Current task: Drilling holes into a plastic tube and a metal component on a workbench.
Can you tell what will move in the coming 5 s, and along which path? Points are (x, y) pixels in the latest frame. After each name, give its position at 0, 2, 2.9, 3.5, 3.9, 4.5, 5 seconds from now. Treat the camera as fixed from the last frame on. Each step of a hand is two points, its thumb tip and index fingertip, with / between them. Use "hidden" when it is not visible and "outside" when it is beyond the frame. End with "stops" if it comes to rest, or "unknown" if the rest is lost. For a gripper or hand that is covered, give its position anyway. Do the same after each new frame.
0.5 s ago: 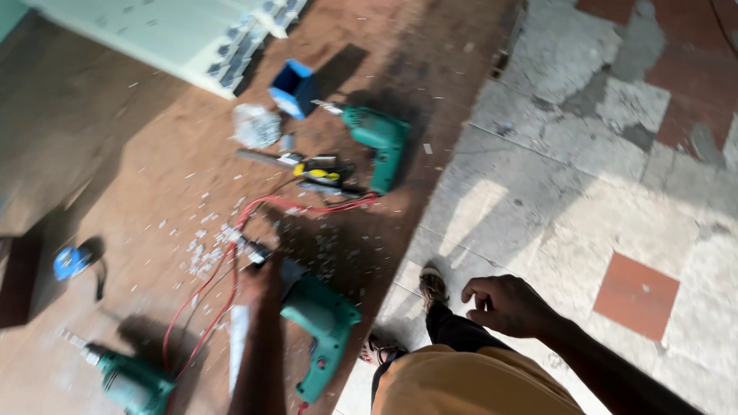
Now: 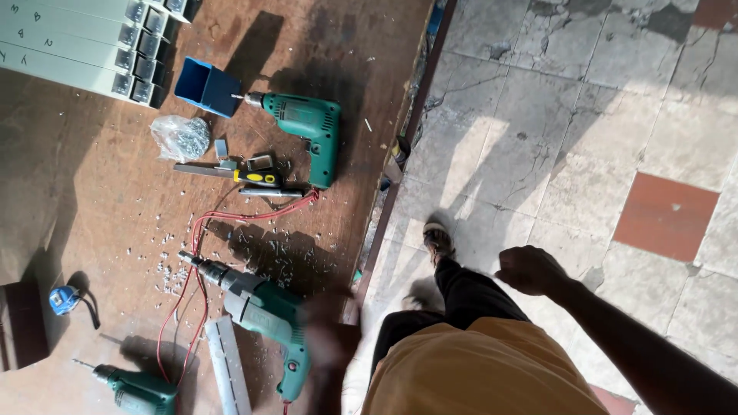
large green drill with grey gearbox: (265, 309) (265, 309) (265, 309) (250, 310) outside outside outside
small metal screw: hidden hidden hidden (336, 248) (183, 316) outside outside
left hand: (350, 302)/(345, 288) (440, 56)/(430, 51) (441, 313)/(439, 317) (146, 262)/(147, 272) outside outside outside

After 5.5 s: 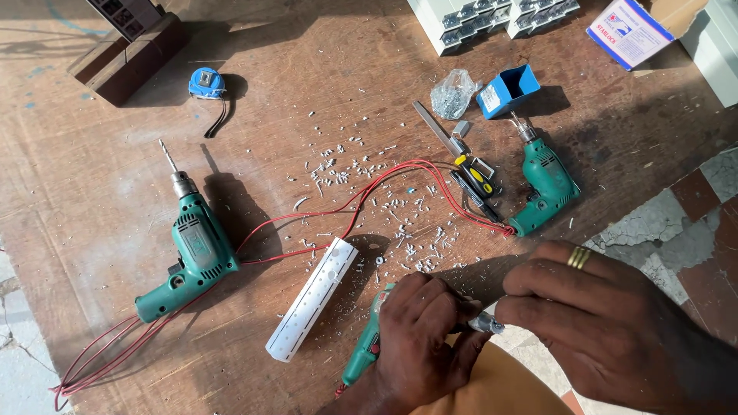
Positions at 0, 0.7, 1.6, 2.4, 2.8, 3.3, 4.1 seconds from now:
large green drill with grey gearbox: (381, 329) (377, 328) (372, 337) (430, 288) (447, 317) stops
white plastic tube with holes: (311, 300) (311, 300) (311, 300) (311, 300) (311, 300) (336, 283) (421, 278)
small metal screw: hidden hidden (561, 265) (504, 268) hidden hidden hidden
left hand: (486, 333)/(469, 317) (489, 332)/(469, 319) (479, 325)/(465, 312) (436, 203)/(426, 206) (413, 281)/(394, 248) (327, 268)/(325, 261) (411, 307)/(392, 262)
right hand: (533, 330)/(505, 309) (540, 346)/(521, 319) (570, 254)/(563, 245) (516, 272)/(508, 260) (476, 264)/(473, 248) (452, 262)/(451, 247) (420, 276)/(422, 236)

